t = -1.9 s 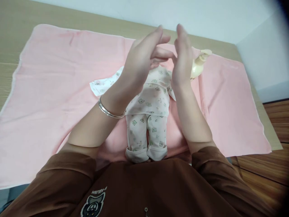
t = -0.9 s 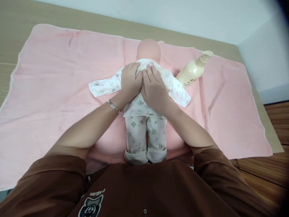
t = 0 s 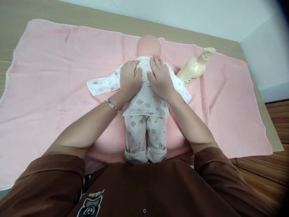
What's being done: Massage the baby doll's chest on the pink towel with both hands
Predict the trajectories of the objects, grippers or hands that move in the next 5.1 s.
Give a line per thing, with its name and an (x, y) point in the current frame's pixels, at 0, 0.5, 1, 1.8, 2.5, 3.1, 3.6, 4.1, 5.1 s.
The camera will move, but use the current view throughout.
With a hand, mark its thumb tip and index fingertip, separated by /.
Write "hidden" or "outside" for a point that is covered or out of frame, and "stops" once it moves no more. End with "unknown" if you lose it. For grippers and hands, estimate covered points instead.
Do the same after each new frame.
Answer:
left hand: (142, 67)/(143, 65) (144, 66)/(144, 65) (149, 72)/(147, 75) (150, 73)/(141, 78) (149, 76)/(150, 76) (143, 69)/(142, 67) (146, 76)/(147, 71) (152, 77)/(150, 73) (144, 69)/(144, 65)
right hand: (149, 74)/(149, 61) (148, 73)/(146, 65) (149, 70)/(154, 66) (153, 69)/(156, 70) (153, 68)/(156, 69) (149, 78)/(148, 73) (151, 72)/(155, 67) (152, 70)/(156, 67) (150, 67)/(154, 70)

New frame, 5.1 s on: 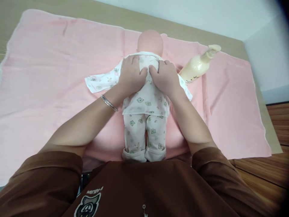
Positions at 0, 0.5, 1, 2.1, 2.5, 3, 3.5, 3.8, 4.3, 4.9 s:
left hand: (145, 66)/(144, 62) (145, 66)/(142, 66) (148, 75)/(153, 69) (150, 70)/(151, 63) (146, 69)/(149, 76) (149, 83)/(153, 73) (143, 70)/(144, 67) (144, 75)/(148, 75) (143, 65)/(145, 60) (144, 68)/(143, 60)
right hand: (151, 65)/(155, 67) (148, 66)/(155, 68) (154, 72)/(153, 62) (154, 73)/(148, 63) (152, 80)/(148, 64) (155, 67)/(160, 61) (152, 73)/(150, 68) (154, 69)/(157, 66) (151, 68)/(154, 65) (149, 68)/(155, 67)

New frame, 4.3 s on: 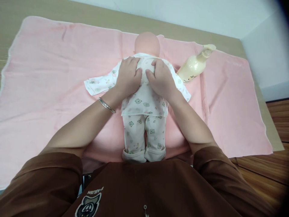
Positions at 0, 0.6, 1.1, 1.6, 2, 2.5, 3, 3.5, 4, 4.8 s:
left hand: (140, 66)/(142, 62) (142, 69)/(141, 62) (141, 70)/(140, 62) (140, 68)/(139, 62) (140, 78)/(143, 74) (142, 69)/(144, 63) (138, 66)/(140, 67) (144, 69)/(146, 68) (139, 69)/(141, 62) (136, 68)/(138, 64)
right hand: (148, 69)/(151, 67) (147, 69)/(153, 68) (146, 69)/(153, 69) (144, 78)/(147, 63) (150, 66)/(157, 60) (148, 70)/(149, 64) (142, 75)/(147, 63) (145, 71)/(152, 66) (145, 71)/(149, 63) (147, 70)/(151, 63)

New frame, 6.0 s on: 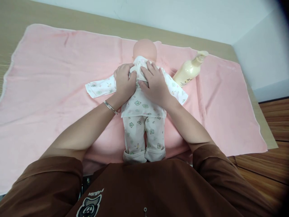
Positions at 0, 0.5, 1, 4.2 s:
left hand: (137, 69)/(136, 69) (132, 53)/(136, 55) (173, 40)/(192, 46) unknown
right hand: (142, 82)/(141, 68) (149, 96)/(139, 78) (236, 31)/(222, 26) unknown

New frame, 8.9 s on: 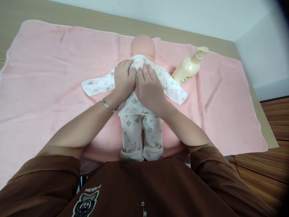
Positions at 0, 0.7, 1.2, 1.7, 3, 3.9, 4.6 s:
left hand: (138, 64)/(136, 64) (139, 63)/(135, 65) (138, 68)/(136, 69) (145, 72)/(143, 76) (135, 73)/(140, 76) unknown
right hand: (138, 82)/(139, 67) (139, 75)/(138, 64) (139, 82)/(136, 68) (144, 79)/(146, 66) (146, 75)/(149, 64) (146, 69)/(149, 70) (149, 66)/(150, 69)

